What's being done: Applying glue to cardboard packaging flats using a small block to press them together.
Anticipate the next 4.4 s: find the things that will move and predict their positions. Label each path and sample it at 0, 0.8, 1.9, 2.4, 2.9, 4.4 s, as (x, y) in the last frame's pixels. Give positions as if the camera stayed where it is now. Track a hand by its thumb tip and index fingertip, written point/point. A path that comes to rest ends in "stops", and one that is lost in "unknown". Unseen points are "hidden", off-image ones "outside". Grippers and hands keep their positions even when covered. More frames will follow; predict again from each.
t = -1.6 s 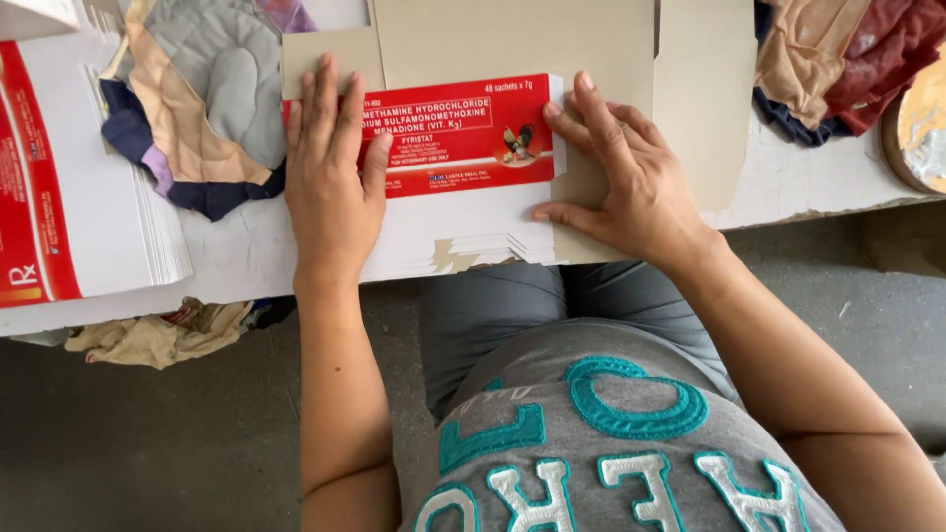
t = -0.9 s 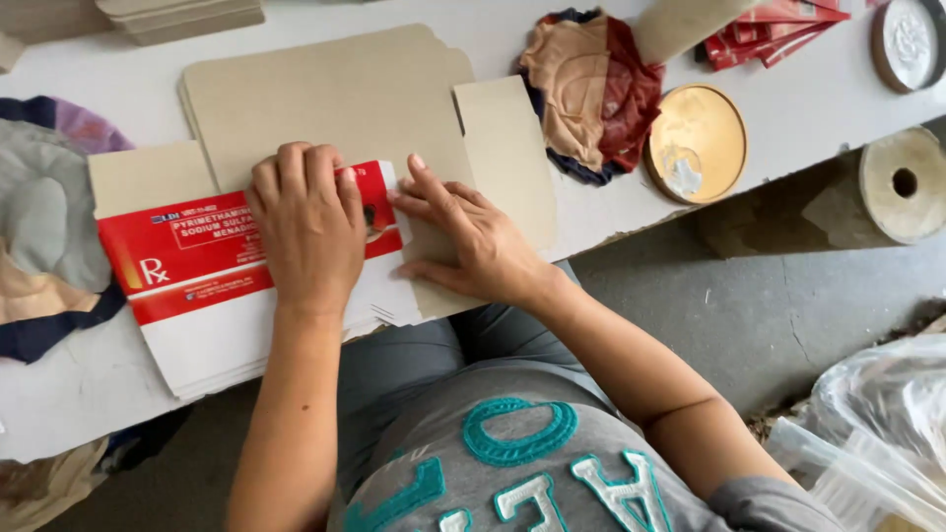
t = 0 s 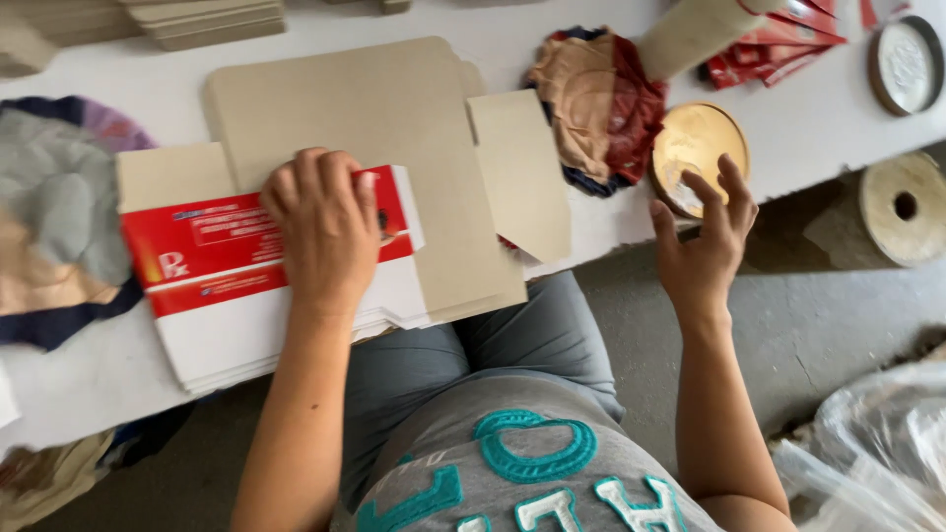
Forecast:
grey and peach patchwork cloth pad: (56, 219) (56, 219) (56, 219) (56, 219) (56, 219) (333, 315)
red and white carton flat: (347, 204) (358, 208) (367, 209) (346, 211) (346, 199) (357, 205)
left hand: (372, 174)/(355, 172) (380, 185)/(358, 178) (369, 186)/(356, 179) (364, 192)/(355, 183) (322, 220)/(285, 185) (425, 303)/(418, 281)
right hand: (655, 206)/(684, 177) (428, 219)/(392, 182) (556, 223)/(575, 170) (429, 225)/(409, 170) (406, 286)/(428, 151) (437, 228)/(430, 161)

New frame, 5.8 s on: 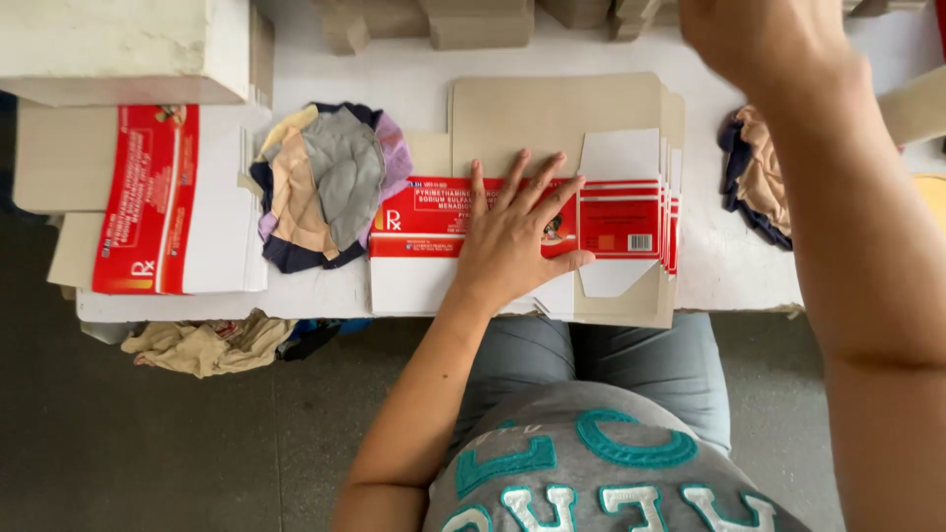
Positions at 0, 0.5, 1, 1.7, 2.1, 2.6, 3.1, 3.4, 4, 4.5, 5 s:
red and white carton flat: hidden (538, 182) (533, 176) (537, 185) (535, 191) (530, 192) (532, 191) (532, 188) (507, 190) stops
left hand: (593, 261)/(577, 172) (503, 199)/(487, 152) (426, 167)/(411, 122) (538, 172)/(523, 143) (549, 181)/(536, 168) (547, 181)/(535, 166) (546, 180)/(533, 166) (546, 178)/(531, 164) (542, 183)/(524, 164) (545, 175)/(523, 165) (544, 171)/(522, 162)

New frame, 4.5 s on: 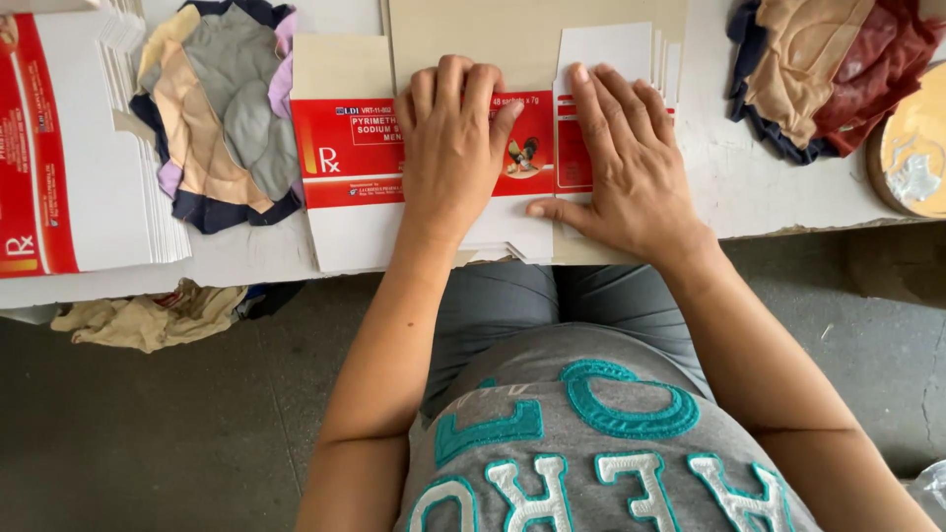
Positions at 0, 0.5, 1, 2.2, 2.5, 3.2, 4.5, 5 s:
red and white carton flat: hidden hidden hidden hidden hidden (514, 119) (496, 119) (495, 126)
left hand: (523, 104)/(496, 93) (521, 100)/(494, 89) (573, 198)/(559, 121) (571, 200)/(557, 100) (567, 198)/(553, 99) (241, 71)/(224, 18) (467, 120)/(470, 68) (528, 96)/(515, 88)
right hand: (526, 204)/(586, 68) (520, 219)/(587, 67) (581, 144)/(595, 63) outside unknown

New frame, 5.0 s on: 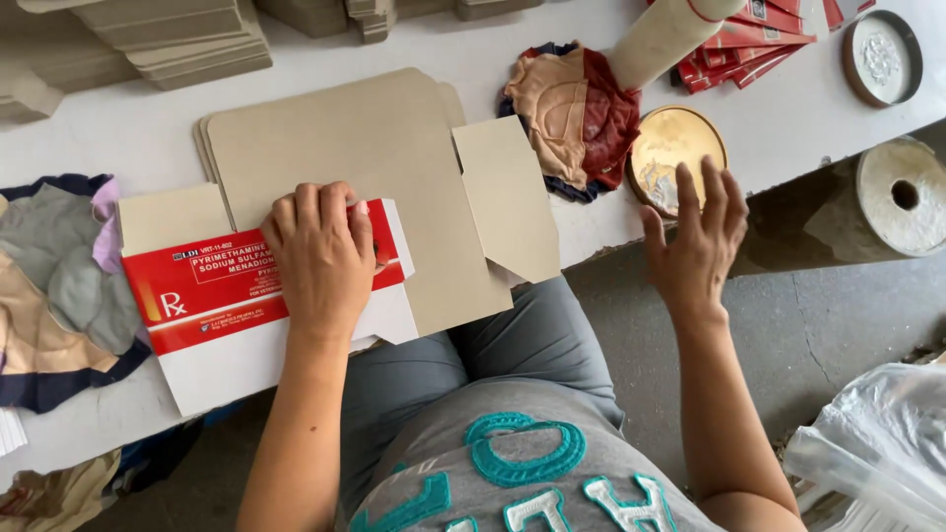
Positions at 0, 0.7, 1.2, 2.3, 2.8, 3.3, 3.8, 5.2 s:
red and white carton flat: (340, 233) (360, 228) (345, 234) (351, 229) (349, 232) (319, 239) stops
left hand: (362, 203)/(350, 199) (379, 203)/(359, 201) (376, 206)/(358, 200) (371, 206)/(354, 202) (373, 208)/(355, 206) (369, 209)/(355, 206) (379, 212)/(354, 207) (422, 276)/(374, 196)
right hand: (637, 209)/(679, 165) (483, 239)/(477, 196) (413, 237)/(379, 209) (445, 263)/(409, 242) (468, 306)/(424, 291) (455, 254)/(464, 170) (388, 285)/(397, 183) unknown

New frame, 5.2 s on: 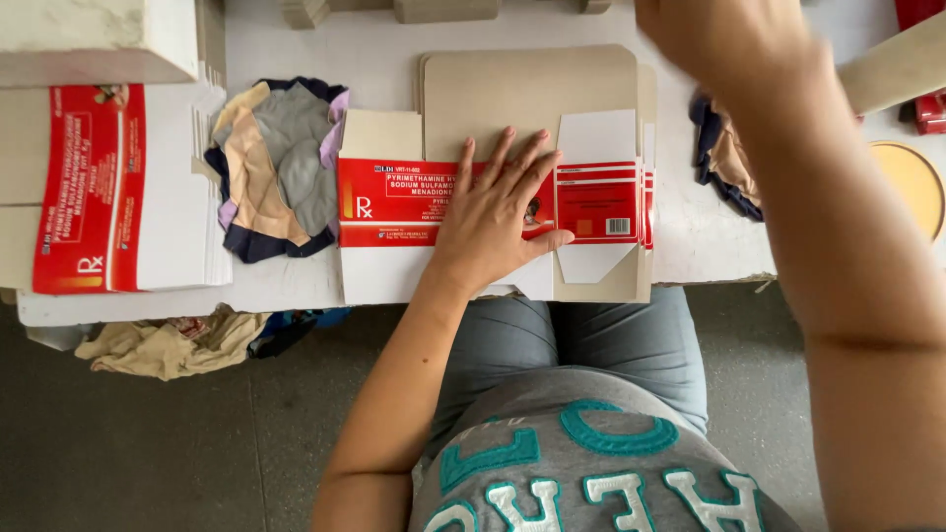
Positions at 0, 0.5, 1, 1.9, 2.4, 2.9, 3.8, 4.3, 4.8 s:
red and white carton flat: hidden (530, 159) (538, 166) (530, 174) (533, 169) (535, 171) (531, 174) (533, 173) (505, 167)
left hand: (573, 241)/(554, 151) (434, 176)/(422, 115) (455, 177)/(414, 111) (550, 159)/(540, 137) (556, 155)/(542, 137) (556, 160)/(540, 143) (554, 160)/(538, 145) (548, 159)/(536, 147) (546, 159)/(536, 144)

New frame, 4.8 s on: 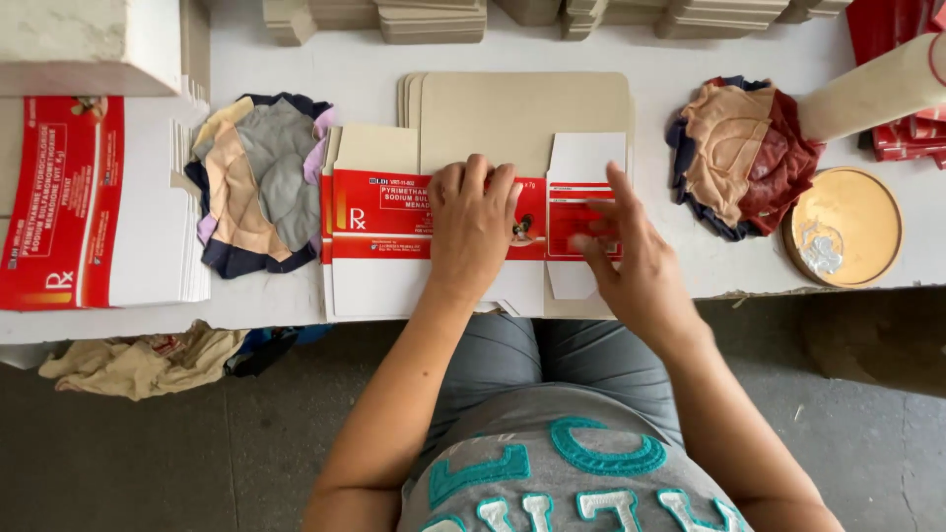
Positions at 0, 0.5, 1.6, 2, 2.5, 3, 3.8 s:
grey and peach patchwork cloth pad: (259, 182) (259, 182) (271, 163) (478, 220) (483, 290) (423, 268) (535, 240)
left hand: (519, 189)/(510, 174) (527, 195)/(509, 175) (264, 143)/(247, 111) (547, 218)/(554, 171) (545, 289)/(549, 251) (466, 267)/(440, 213) (541, 194)/(537, 178)
right hand: (584, 247)/(619, 174) (545, 239)/(575, 165) (569, 225)/(580, 162) (576, 226)/(588, 165) (578, 228)/(585, 167) (577, 226)/(584, 164) (580, 237)/(598, 164)

